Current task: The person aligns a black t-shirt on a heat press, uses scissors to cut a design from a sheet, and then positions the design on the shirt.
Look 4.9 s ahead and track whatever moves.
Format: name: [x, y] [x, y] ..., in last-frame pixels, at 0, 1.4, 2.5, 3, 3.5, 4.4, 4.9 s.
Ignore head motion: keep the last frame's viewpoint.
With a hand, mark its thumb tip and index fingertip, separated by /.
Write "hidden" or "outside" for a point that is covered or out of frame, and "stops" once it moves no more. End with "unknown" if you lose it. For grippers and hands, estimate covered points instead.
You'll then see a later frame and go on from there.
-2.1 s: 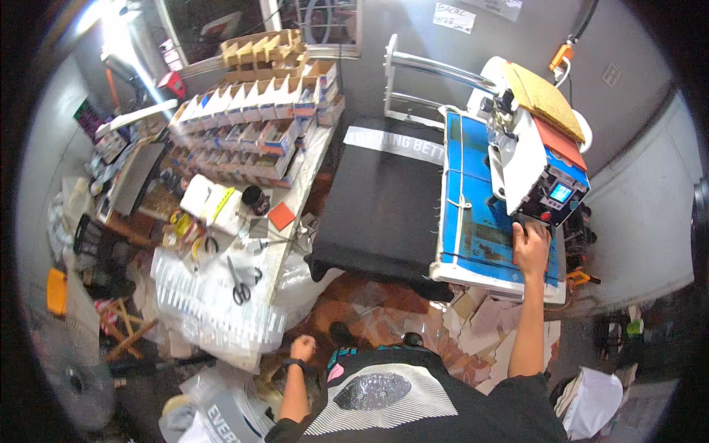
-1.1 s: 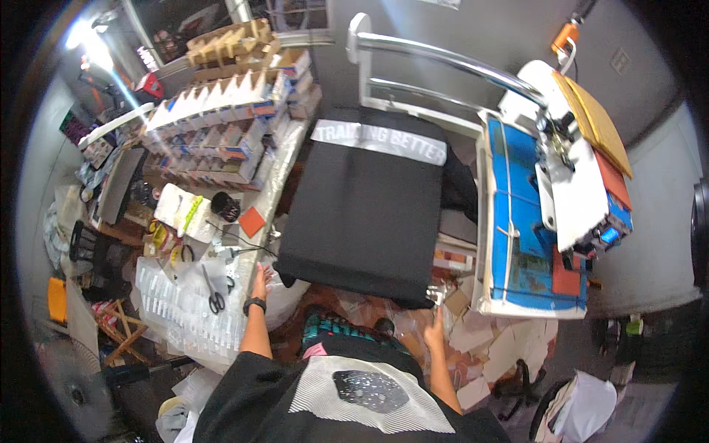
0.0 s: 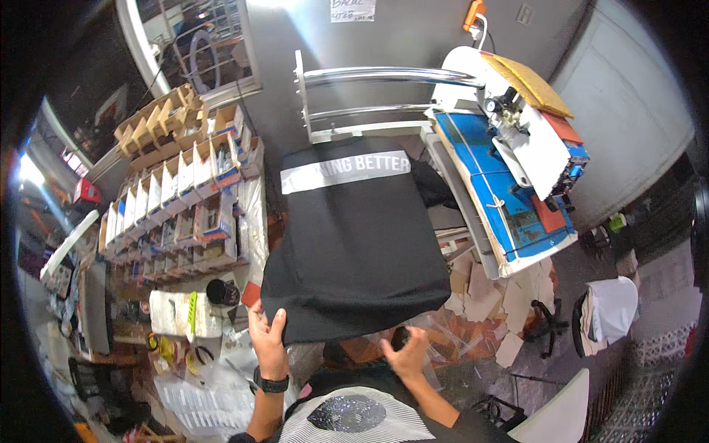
black t-shirt with white lettering: [357, 246] [422, 327] [515, 368] [506, 412] outside outside outside
right hand: [388, 338]/[408, 325] [690, 217]/[679, 196] [520, 408]/[523, 395] [507, 407]/[514, 392] [486, 440]/[496, 434] [480, 429]/[485, 419] [496, 433]/[501, 429]

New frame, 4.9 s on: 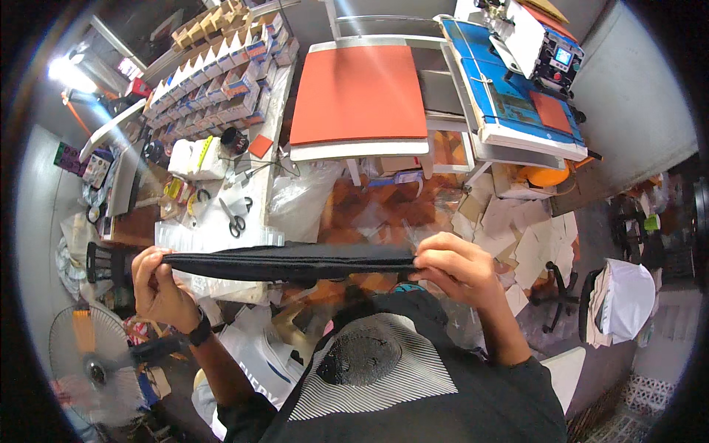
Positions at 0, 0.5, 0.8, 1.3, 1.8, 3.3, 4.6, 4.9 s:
black t-shirt with white lettering: [297, 262] [242, 279] [258, 298] [284, 290] [266, 280] [210, 279] [334, 179] [324, 88]
left hand: [162, 259]/[156, 253] [120, 304]/[116, 286] [133, 317]/[124, 312] [184, 283]/[175, 280] [169, 245]/[156, 241] [198, 246]/[161, 213] [244, 200]/[231, 190] [219, 96]/[215, 96]
right hand: [417, 275]/[421, 260] [341, 267]/[325, 232] [374, 261]/[374, 236] [433, 255]/[442, 231] [447, 250]/[444, 238] [429, 234]/[428, 223] [435, 178]/[434, 164] [412, 59]/[410, 55]

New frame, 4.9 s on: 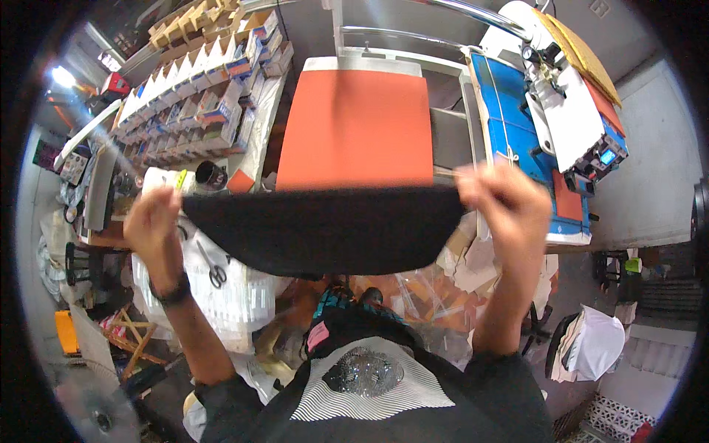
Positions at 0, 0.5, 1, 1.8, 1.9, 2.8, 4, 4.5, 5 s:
black t-shirt with white lettering: [327, 229] [344, 205] [345, 204] [346, 206] [346, 205] [345, 237] stops
blue and white heat press head: [548, 127] [548, 127] [548, 127] [548, 127] [548, 127] [545, 123] [453, 99] [406, 96] [396, 92]
left hand: [177, 189]/[174, 182] [295, 111]/[293, 107] [303, 101]/[299, 92] [333, 122]/[335, 104] unknown
right hand: [457, 185]/[455, 175] [394, 112]/[395, 112] [399, 111]/[398, 105] [364, 140]/[380, 116] [360, 159]/[379, 134] [569, 187]/[573, 189] [457, 167]/[535, 133] [399, 159]/[466, 117] [389, 153]/[409, 150]

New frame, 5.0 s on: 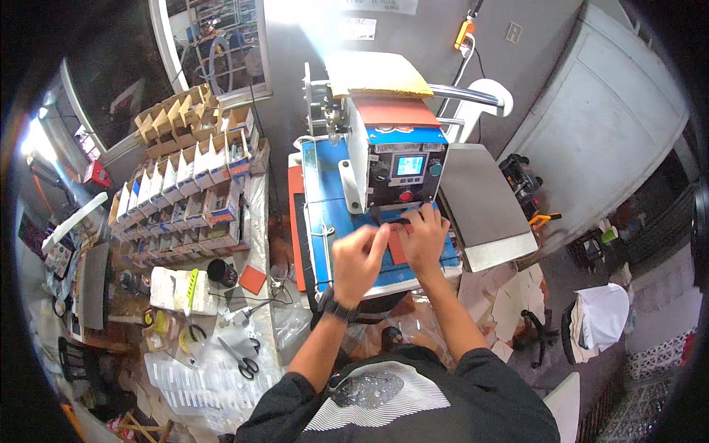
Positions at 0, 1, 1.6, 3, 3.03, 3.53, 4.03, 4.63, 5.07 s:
blue and white heat press head: [382, 177] [375, 173] [374, 175] [366, 179] [366, 179] [380, 177] [377, 180] [370, 177] [368, 174]
left hand: [385, 229]/[379, 243] [375, 177]/[364, 192] [361, 174]/[372, 188] [328, 384]/[324, 392] [326, 378]/[322, 386] [390, 181]/[373, 200] [373, 173]/[362, 191] [370, 178]/[353, 188] [367, 181]/[353, 181]
right hand: [393, 226]/[407, 219] [393, 231]/[395, 221] [397, 227]/[419, 177] [413, 213]/[406, 209] [410, 215]/[404, 210] [396, 229]/[402, 214] [394, 228]/[403, 218] [394, 223]/[393, 216] [390, 227]/[387, 219]

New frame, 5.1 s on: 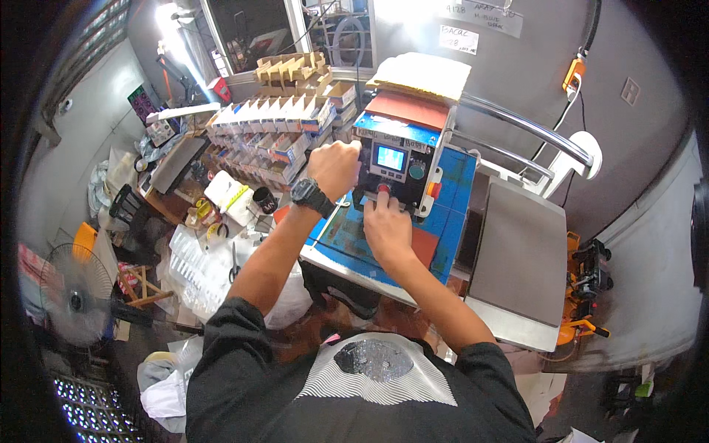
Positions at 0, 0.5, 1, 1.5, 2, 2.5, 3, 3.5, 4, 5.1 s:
black t-shirt with white lettering: [341, 292] [341, 292] [341, 292] [341, 292] [341, 292] [368, 254] [365, 243] [371, 273] [306, 334] [283, 319]
blue and white heat press head: [397, 172] [408, 174] [435, 187] [457, 200] [516, 217] [545, 230] stops
left hand: [361, 165]/[346, 160] [325, 219]/[317, 231] [405, 164]/[391, 178] [310, 206]/[324, 218] [307, 227]/[309, 231] [343, 181]/[345, 171] [337, 230]/[350, 215] [343, 187]/[350, 185] [175, 247]/[183, 235] [166, 201]/[169, 199]
right hand: [372, 219]/[374, 211] [392, 213]/[393, 208] [420, 225]/[421, 219] [460, 249]/[466, 241] [536, 290]/[542, 283] [396, 230]/[397, 223] [370, 226]/[372, 224] [406, 256]/[427, 237] [472, 423]/[480, 409] [521, 351]/[514, 357]

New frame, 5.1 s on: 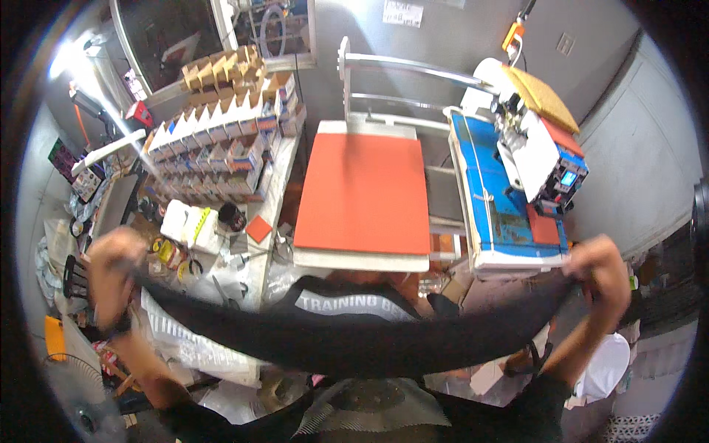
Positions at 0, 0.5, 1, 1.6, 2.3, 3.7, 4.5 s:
black t-shirt with white lettering: [354, 332] [369, 46] [361, 182] [368, 116] [358, 192] [367, 190] [362, 200]
left hand: [141, 251]/[142, 247] [190, 50]/[199, 36] [256, 245]/[259, 236] [238, 159]/[242, 151] [262, 243]/[258, 236] [329, 220]/[329, 203] [271, 250]/[278, 250]
right hand: [576, 260]/[571, 267] [576, 88]/[569, 77] [456, 249]/[452, 238] [484, 174]/[481, 167] [454, 252]/[456, 246] [395, 233]/[395, 217] [456, 260]/[451, 260]

